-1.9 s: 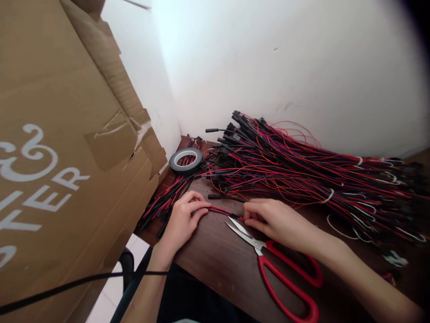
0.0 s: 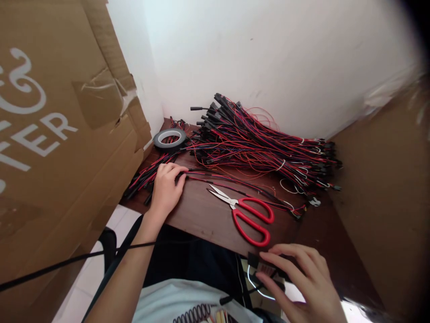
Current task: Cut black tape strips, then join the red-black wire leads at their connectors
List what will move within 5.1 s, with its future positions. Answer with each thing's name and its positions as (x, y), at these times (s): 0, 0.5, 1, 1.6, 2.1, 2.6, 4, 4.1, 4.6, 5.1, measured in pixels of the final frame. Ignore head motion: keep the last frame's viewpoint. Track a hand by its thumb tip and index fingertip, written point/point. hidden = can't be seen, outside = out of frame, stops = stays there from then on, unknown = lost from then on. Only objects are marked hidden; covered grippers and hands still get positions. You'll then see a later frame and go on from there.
red-black wire lead: (218, 183) (217, 181) (213, 180) (208, 177) (204, 170) (206, 177) (215, 180) (215, 180) (212, 180) (220, 178)
black tape strip: (253, 260) (251, 258) (276, 215) hidden hidden hidden hidden hidden hidden hidden
left hand: (184, 173)/(189, 172) (184, 175)/(188, 174) (182, 174)/(186, 172) (178, 170)/(178, 161) (175, 163)/(178, 162) (175, 167)/(184, 167) (203, 177)/(206, 181) (202, 177)/(205, 179) (200, 175)/(201, 179) (208, 174)/(210, 176)
right hand: (265, 268)/(261, 256) (263, 265)/(258, 265) (284, 223)/(284, 219) (230, 168)/(228, 163) (219, 171)/(218, 167) (225, 169)/(225, 165) (224, 172)/(224, 165) (222, 176)/(221, 165) (221, 180)/(218, 166) (223, 175)/(228, 164)

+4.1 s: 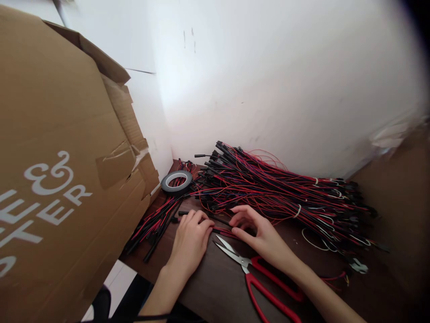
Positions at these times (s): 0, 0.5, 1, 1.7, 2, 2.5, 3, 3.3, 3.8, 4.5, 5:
red-black wire lead: (225, 231) (222, 230) (229, 230) (231, 233) (230, 235) (233, 237) (228, 229) (231, 233) (233, 231) (228, 226) (231, 224)
black tape strip: hidden hidden hidden hidden hidden (247, 223) (240, 213) (244, 215) (241, 220) (244, 212) (249, 208)
left hand: (211, 226)/(215, 227) (208, 223)/(210, 227) (216, 226)/(218, 226) (209, 224)/(214, 225) (213, 227)/(217, 223) (216, 227)/(217, 227) (225, 228)/(226, 228) (225, 229)/(226, 229) (227, 232)/(227, 232) (215, 220)/(216, 220) (212, 219)/(213, 219)
right hand: (233, 227)/(230, 212) (232, 231)/(228, 213) (232, 228)/(238, 213) (237, 234)/(248, 214) (237, 235)/(249, 217) (242, 244)/(250, 224) (228, 239)/(239, 216) (235, 227)/(241, 216) (240, 234)/(244, 221) (233, 231)/(243, 216) (239, 222)/(251, 209)

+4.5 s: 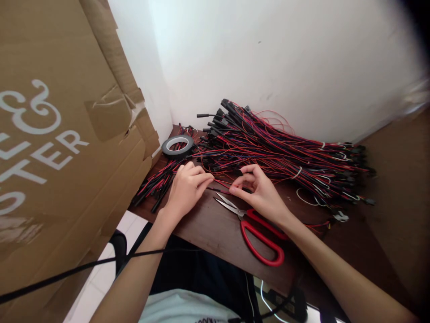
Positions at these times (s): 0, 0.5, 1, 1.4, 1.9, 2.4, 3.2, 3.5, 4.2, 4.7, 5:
red-black wire lead: (225, 184) (228, 182) (225, 184) (235, 180) (247, 181) (250, 185) (234, 196) (225, 183) (236, 181) (239, 182) (238, 185)
black tape strip: (242, 170) (247, 167) (240, 171) (260, 163) (299, 169) (304, 173) (263, 191) (247, 174) (257, 170) (260, 173) (254, 175)
red-handled scissors: (252, 224) (252, 224) (252, 224) (252, 224) (252, 224) (252, 224) (249, 230) stops
left hand: (213, 178)/(214, 180) (211, 178)/(211, 179) (209, 176)/(210, 177) (202, 178)/(207, 176) (206, 185)/(212, 176) (205, 192)/(207, 191) (202, 192)/(201, 194) (190, 177)/(191, 181) (226, 181)/(229, 178) (231, 181)/(231, 180) (231, 183)/(229, 184)
right hand: (230, 187)/(241, 175) (236, 179)/(249, 169) (233, 186)/(244, 173) (251, 181)/(263, 166) (283, 185)/(306, 173) (286, 186)/(300, 175) (256, 198)/(265, 192) (241, 183)/(250, 176) (245, 182)/(260, 172) (246, 182)/(261, 174) (245, 186)/(255, 177)

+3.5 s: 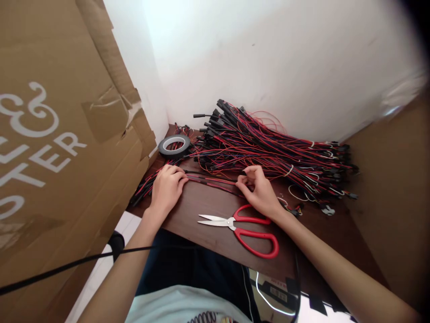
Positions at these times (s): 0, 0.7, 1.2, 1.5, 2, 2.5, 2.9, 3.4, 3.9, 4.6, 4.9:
red-black wire lead: (222, 181) (233, 179) (235, 181) (234, 183) (233, 181) (235, 179) (238, 182) (238, 180) (235, 179) (237, 179) (239, 181)
black tape strip: (243, 172) (253, 168) (255, 171) (250, 174) (247, 168) (257, 171) (263, 170) (260, 172) (255, 171) (243, 177) (244, 179)
left hand: (188, 176)/(188, 180) (223, 180)/(225, 177) (227, 180)/(227, 178) (228, 182)/(226, 183) (232, 180)/(230, 180) (229, 174)/(229, 174) (235, 184)/(233, 182) (239, 173)/(237, 173) (235, 173)/(236, 177) stops
right hand: (237, 182)/(246, 175) (241, 180)/(255, 171) (242, 180)/(256, 172) (241, 184)/(250, 176) (234, 180)/(249, 170) (239, 181)/(258, 172) (242, 178)/(263, 171) (240, 180)/(259, 172) (238, 182)/(257, 173) (242, 178)/(244, 179) (241, 182)/(245, 181)

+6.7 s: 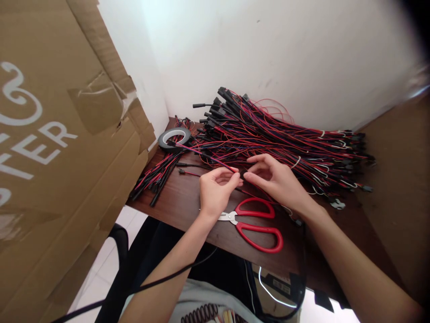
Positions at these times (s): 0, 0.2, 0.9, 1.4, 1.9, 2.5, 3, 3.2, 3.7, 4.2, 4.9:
right hand: (242, 175)/(246, 165) (247, 171)/(253, 168) (243, 174)/(241, 175) (242, 175)/(238, 176) (239, 184)/(240, 177) (246, 172)/(243, 178) (246, 179)/(242, 178) (243, 184)/(241, 173) (241, 178)/(239, 178) (243, 175)/(242, 178) (244, 172)/(245, 178)

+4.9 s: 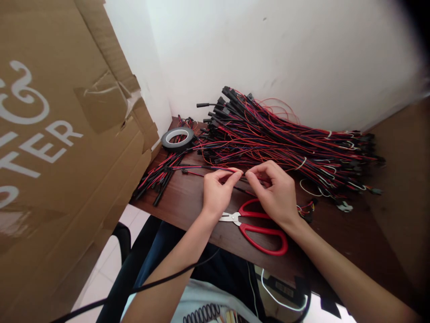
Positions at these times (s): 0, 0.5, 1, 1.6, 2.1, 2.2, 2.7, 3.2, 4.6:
left hand: (243, 172)/(244, 173) (242, 171)/(244, 173) (246, 170)/(243, 172) (247, 170)/(244, 173) (248, 172)/(245, 171) (248, 171)/(244, 171) (250, 173)/(250, 171) (254, 175)/(247, 173) (245, 175)/(239, 172)
right hand: (249, 172)/(249, 178) (246, 173)/(248, 171) (247, 176)/(246, 177) (251, 178)/(246, 180) (251, 176)/(250, 180) (251, 178)/(249, 181) (254, 177)/(253, 178) (254, 176)/(256, 177) (247, 180)/(258, 174)

